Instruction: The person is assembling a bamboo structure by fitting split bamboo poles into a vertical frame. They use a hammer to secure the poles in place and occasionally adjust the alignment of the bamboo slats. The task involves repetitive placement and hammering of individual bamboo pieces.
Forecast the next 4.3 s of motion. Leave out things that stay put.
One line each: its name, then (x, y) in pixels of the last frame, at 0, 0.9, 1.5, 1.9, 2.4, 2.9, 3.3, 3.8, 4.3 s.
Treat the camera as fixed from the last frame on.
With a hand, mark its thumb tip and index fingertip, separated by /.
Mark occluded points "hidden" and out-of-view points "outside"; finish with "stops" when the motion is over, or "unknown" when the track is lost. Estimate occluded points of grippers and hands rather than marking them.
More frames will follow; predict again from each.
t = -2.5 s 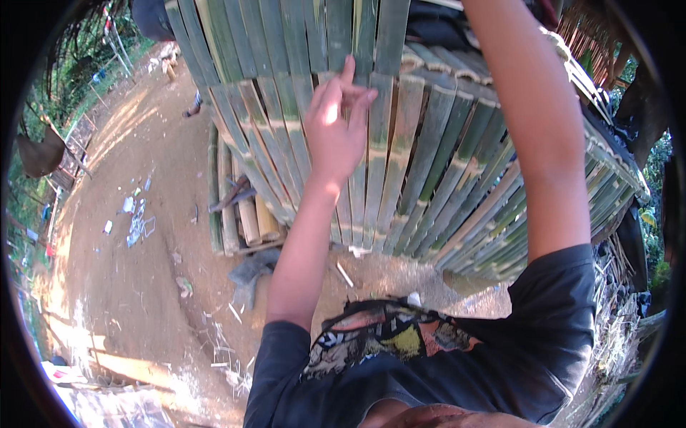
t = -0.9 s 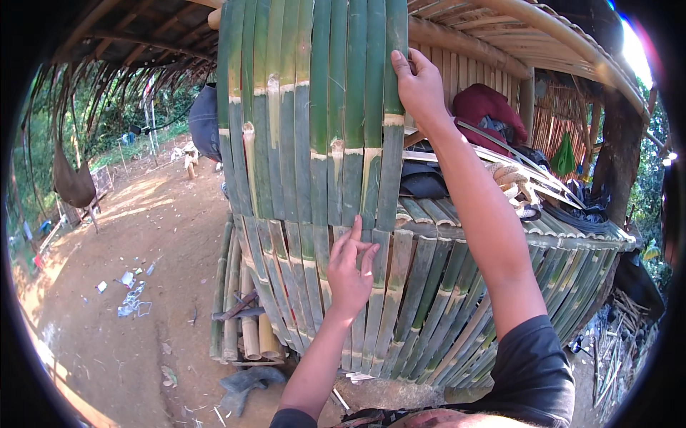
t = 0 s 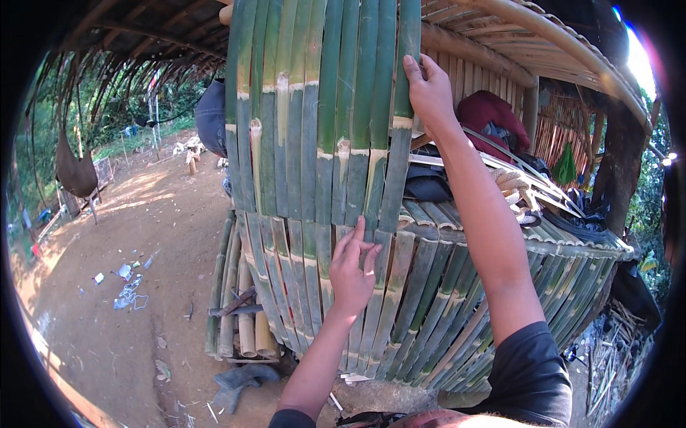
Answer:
green split bamboo slat: (403, 118) (400, 127) (409, 139) (404, 127) stops
left hand: (376, 246)/(366, 252) (377, 245)/(365, 237) (384, 249)/(376, 248) (387, 255)/(381, 247) (392, 230)/(384, 236) (395, 233)/(389, 208) (396, 232)/(387, 201) (395, 229)/(386, 194) (376, 178)/(375, 168)

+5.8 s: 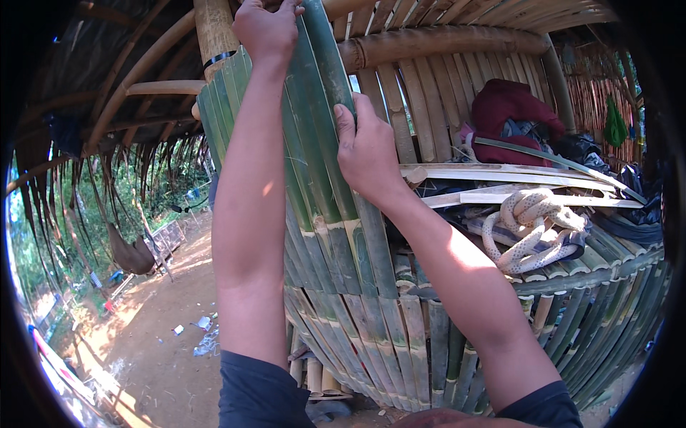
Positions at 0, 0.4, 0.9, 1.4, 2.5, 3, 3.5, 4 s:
green split bamboo slat: (349, 160) (348, 160) (349, 164) (351, 160) (351, 169) (352, 170) (349, 186) (337, 198)
left hand: outside outside outside outside (303, 0)/outside (304, 1)/outside (302, 0)/outside (296, 0)/outside
right hand: (338, 109)/(345, 106) (338, 110)/(344, 106) (336, 109)/(345, 102) (337, 109)/(345, 103) (336, 110)/(343, 105) (336, 110)/(344, 103) (334, 110)/(344, 104) (329, 122)/(345, 114)

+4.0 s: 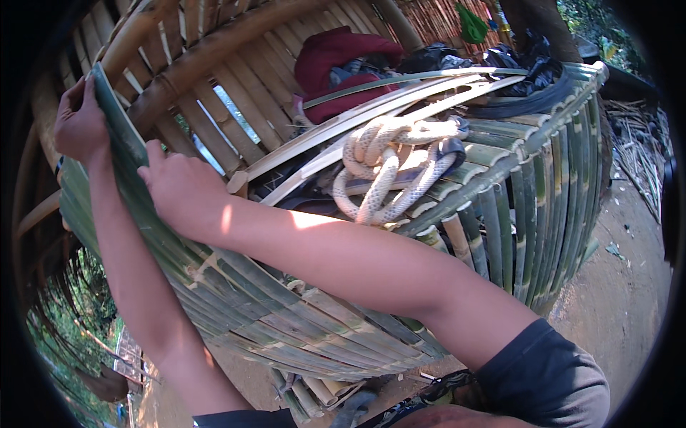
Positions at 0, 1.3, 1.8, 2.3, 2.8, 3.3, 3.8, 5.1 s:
green split bamboo slat: (198, 238) (208, 218) (230, 194) (233, 183) (227, 188) (228, 184) (233, 181) (227, 189)
hammer with wooden handle: (237, 185) (231, 217) (242, 192) (256, 127) (224, 65) (111, 94) (99, 91) (111, 88)
left hand: (90, 72)/(82, 74) (88, 66)/(85, 69) (94, 58)/(90, 64) (96, 59)/(91, 57) (96, 59)/(76, 70) (97, 59)/(79, 69) (103, 60)/(94, 64) (96, 65)/(63, 79)
right hand: (150, 175)/(162, 157) (232, 200)/(244, 177) (250, 205)/(267, 184) (314, 144)/(308, 112) (276, 135)/(282, 97) (130, 106)/(140, 81) (148, 99)/(103, 58) (151, 97)/(121, 50)

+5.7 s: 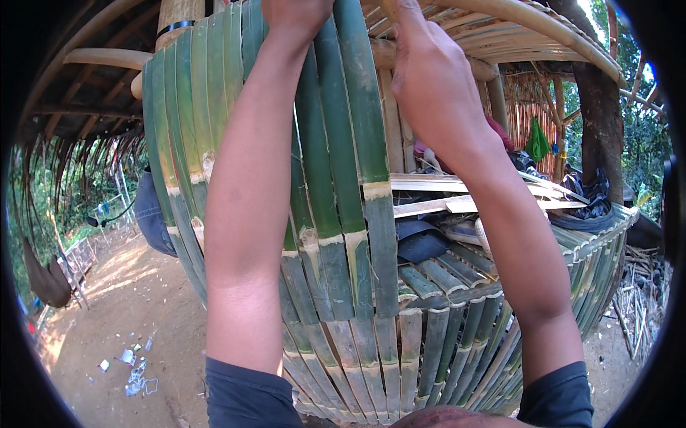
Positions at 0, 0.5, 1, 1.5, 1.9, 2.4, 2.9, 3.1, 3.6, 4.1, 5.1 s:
green split bamboo slat: (375, 180) (374, 179) (379, 179) (374, 181) (375, 181) (375, 179) (376, 179) (379, 179) (382, 184) (380, 189) (378, 199)
hammer with wooden handle: (390, 11) (384, 9) (393, 7) (382, 8) (388, 7) (408, 37) (402, 58) (406, 58) (408, 126) (409, 153) (410, 156)
left hand: outside outside outside outside outside outside outside outside (363, 167)/(317, 122) (403, 291)/(370, 272) (396, 291)/(362, 271)
right hand: (412, 49)/outside (410, 51)/outside (410, 41)/outside (406, 46)/outside (409, 44)/outside (375, 65)/(403, 47) (361, 83)/(393, 66) (362, 83)/(394, 66) (364, 76)/(384, 57) (363, 71)/(379, 52) (355, 73)/(366, 68)

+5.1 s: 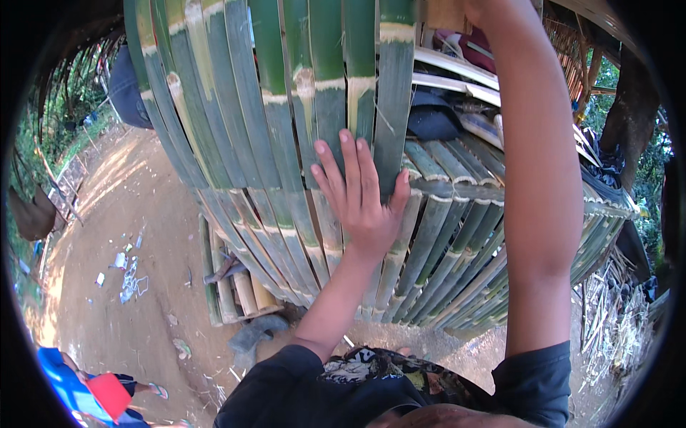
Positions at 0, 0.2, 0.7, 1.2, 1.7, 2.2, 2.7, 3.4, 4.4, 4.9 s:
green split bamboo slat: (397, 48) (398, 63) (398, 36) (406, 22) (401, 31) (404, 30) (402, 29) (403, 31) (404, 30) hidden
hammer with wooden handle: (444, 15) (443, 11) (443, 3) outside outside hidden hidden hidden hidden hidden
left hand: (397, 166)/(363, 134) (403, 167)/(369, 134) (400, 170)/(368, 136) outside outside outside stops

